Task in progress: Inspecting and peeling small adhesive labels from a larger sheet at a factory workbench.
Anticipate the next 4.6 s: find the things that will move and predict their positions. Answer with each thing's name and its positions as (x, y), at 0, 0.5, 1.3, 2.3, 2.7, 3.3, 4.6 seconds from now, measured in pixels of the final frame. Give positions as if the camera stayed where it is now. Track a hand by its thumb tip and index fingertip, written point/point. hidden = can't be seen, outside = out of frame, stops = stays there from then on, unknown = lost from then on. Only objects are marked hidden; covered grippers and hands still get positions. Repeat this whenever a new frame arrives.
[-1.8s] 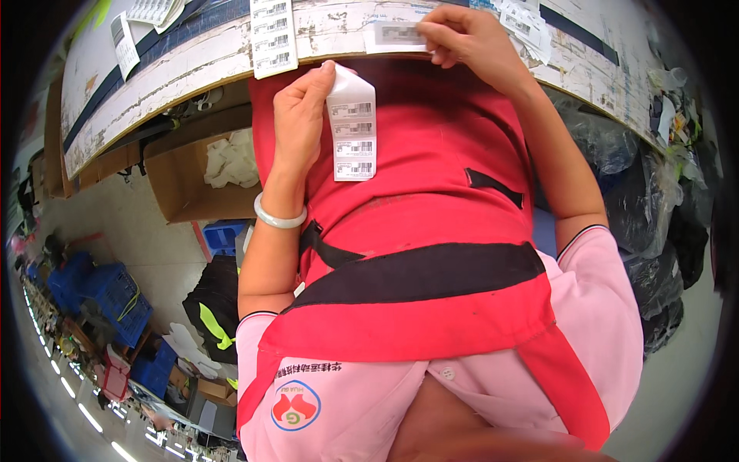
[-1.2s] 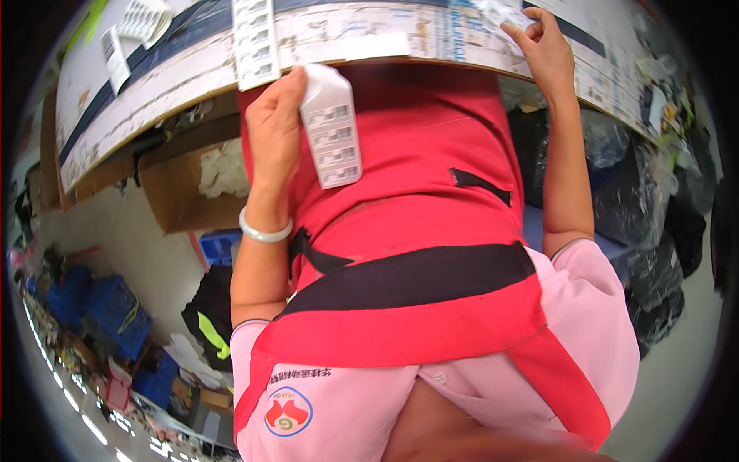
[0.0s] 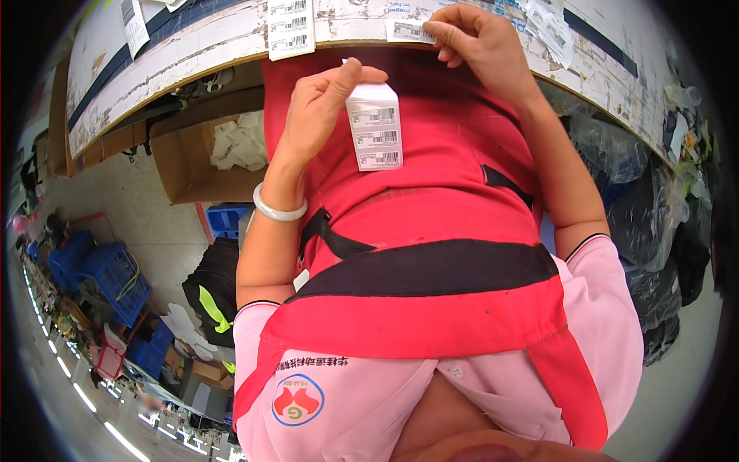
white barcode label strip: (374, 121) (372, 120) (374, 120) (387, 106) (392, 105) (382, 116) (379, 118)
small barcode label: hidden hidden hidden (374, 86) (395, 92) (412, 29) (492, 13)
left hand: (361, 65)/(385, 82) (358, 63)/(380, 78) (363, 65)/(380, 75) (372, 89)/(381, 70) (376, 92)/(388, 96) (369, 77)/(385, 90) (364, 95)/(377, 91)
right hand: (433, 25)/(434, 33) (430, 18)/(432, 27) (428, 21)/(430, 29) (401, 95)/(400, 99) (410, 73)/(404, 71) (431, 21)/(433, 29) (516, 19)/(510, 24)

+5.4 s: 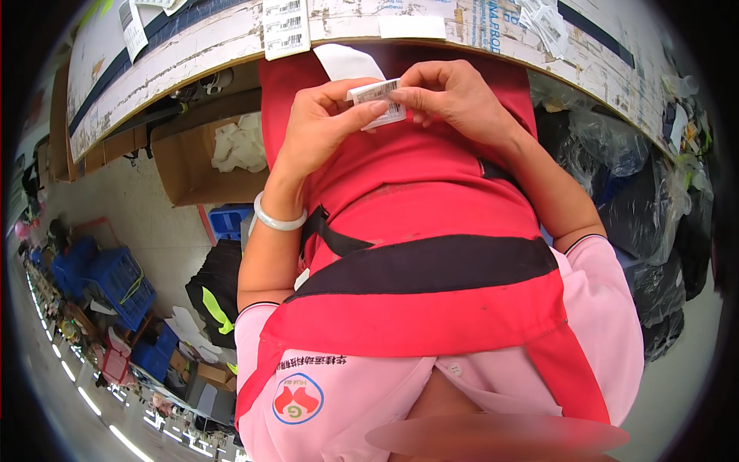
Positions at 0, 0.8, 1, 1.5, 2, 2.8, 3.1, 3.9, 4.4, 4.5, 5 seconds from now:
white barcode label strip: (367, 92) (367, 73) (369, 104) (370, 103) (373, 103) (375, 101) (370, 100) (362, 84) (353, 84) (355, 94) (361, 94)
small barcode label: (375, 91) (383, 72) (406, 27) (403, 25) (402, 24) (403, 24) (462, 15) hidden hidden hidden hidden
small barcode label: hidden hidden hidden hidden hidden hidden hidden (387, 106) (382, 101) (402, 45) (405, 25)
left hand: (377, 100)/(385, 88) (354, 71)/(378, 91) (345, 68)/(379, 88) (357, 73)/(380, 89) (359, 72)/(382, 89) (362, 73)/(382, 88) (361, 87)/(377, 91) (375, 102)/(386, 89) (369, 106)/(381, 105) (349, 91)/(376, 105) (363, 93)/(380, 104)
right hand: (397, 94)/(398, 100) (405, 60)/(403, 54) (433, 16)/(432, 22) (422, 14)/(424, 23) (419, 15)/(423, 23) (422, 14)/(425, 23) (491, 11)/(489, 23) (397, 113)/(400, 119) (402, 85)/(399, 83) (420, 41)/(417, 42) (424, 17)/(425, 24)

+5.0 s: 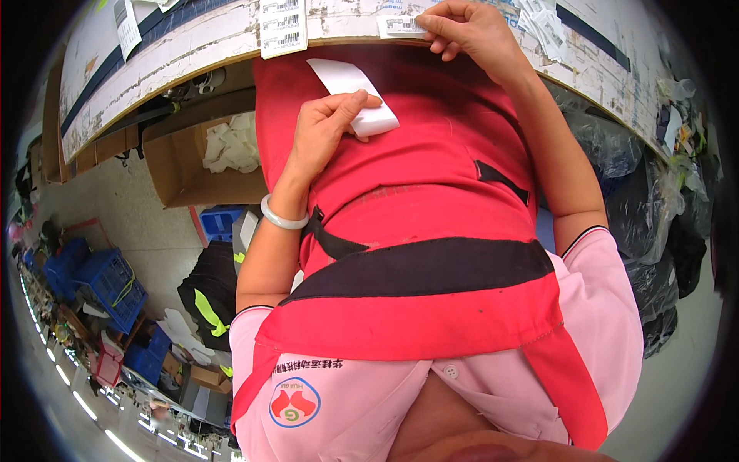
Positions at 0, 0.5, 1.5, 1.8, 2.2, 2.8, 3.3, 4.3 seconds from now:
white barcode label strip: (358, 95) (359, 97) (355, 97) (307, 113) (241, 161) hidden hidden hidden
white barcode label strip: (283, 24) (283, 24) (283, 24) (283, 24) (283, 24) (257, 22) (271, 118) (337, 110)
small barcode label: (404, 25) (400, 26) (544, 16) (540, 23) hidden hidden hidden hidden
left hand: (361, 94)/(377, 106) (364, 98)/(377, 106) (355, 100)/(370, 103) (309, 123)/(319, 106) (233, 157)/(236, 151) (240, 126)/(240, 118) (295, 82)/(311, 79) (353, 81)/(359, 71)
right hand: (424, 18)/(424, 25) (422, 20)/(423, 27) (560, 29)/(555, 28) (532, 29)/(554, 47) outside (298, 46)/(287, 35) (333, 112)/(326, 95) (365, 90)/(357, 102)

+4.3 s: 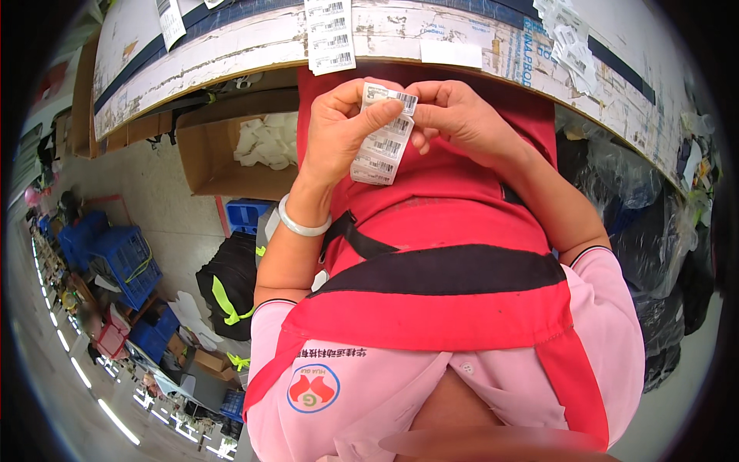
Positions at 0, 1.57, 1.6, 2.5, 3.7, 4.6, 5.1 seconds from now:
white barcode label strip: (383, 134) (403, 128) (404, 128) (396, 131) (402, 130) (392, 128) (391, 128)
small barcode label: (390, 98) (442, 51) (442, 51) (506, 37) hidden hidden hidden
small barcode label: hidden hidden hidden hidden (408, 100) (488, 60) (487, 59)
left hand: (395, 103)/(401, 94) (392, 90)/(402, 88) (392, 90)/(402, 87) (380, 93)/(390, 90) (394, 82)/(406, 91) (377, 75)/(393, 87) (378, 78)/(394, 88)
right hand: (405, 112)/(396, 122) (461, 46)/(462, 53) (461, 46)/(461, 53) (534, 39)/(528, 47) (429, 111)/(435, 107) (497, 34)/(491, 17) (495, 40)/(492, 18)

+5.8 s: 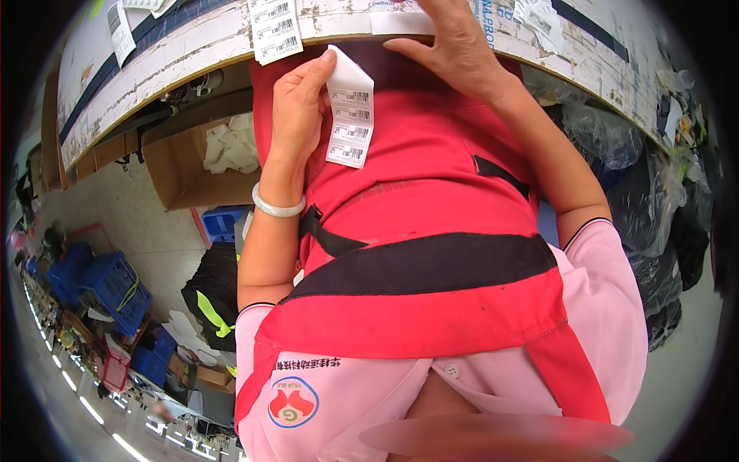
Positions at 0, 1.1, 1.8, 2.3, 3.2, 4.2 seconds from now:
white barcode label strip: (350, 110) (351, 111) (353, 109) (353, 110) (341, 111) (366, 107)
small barcode label: hidden hidden (399, 20) (397, 20) (514, 4) hidden
left hand: (329, 56)/(348, 64) (329, 58)/(348, 67) (331, 56)/(350, 65) (332, 59)/(351, 67) (316, 61)/(334, 66) (364, 79)/(370, 59)
right hand: (400, 42)/outside (445, 10)/outside (419, 12)/(421, 19) (416, 12)/(420, 20) (527, 13)/(521, 16) (384, 80)/(385, 85)

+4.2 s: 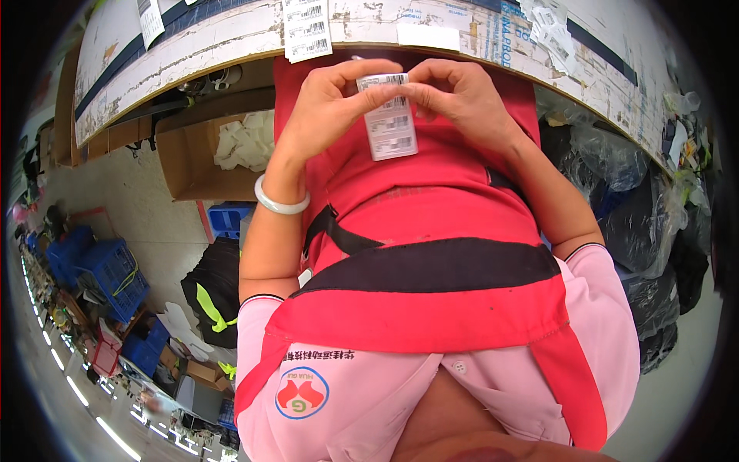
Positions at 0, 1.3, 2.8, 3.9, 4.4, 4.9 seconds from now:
small barcode label: (382, 83) (422, 34) (556, 45) hidden hidden hidden
left hand: (389, 85)/(395, 67) (374, 68)/(391, 73) (388, 92)/(397, 79) (392, 86)/(399, 87) (395, 91)/(402, 88) (397, 90)/(404, 88)
right hand: (407, 89)/(407, 94) (440, 26)/(442, 35) (471, 67)/(468, 66) (442, 26)/(444, 33) (438, 26)/(441, 35) (435, 26)/(438, 34)

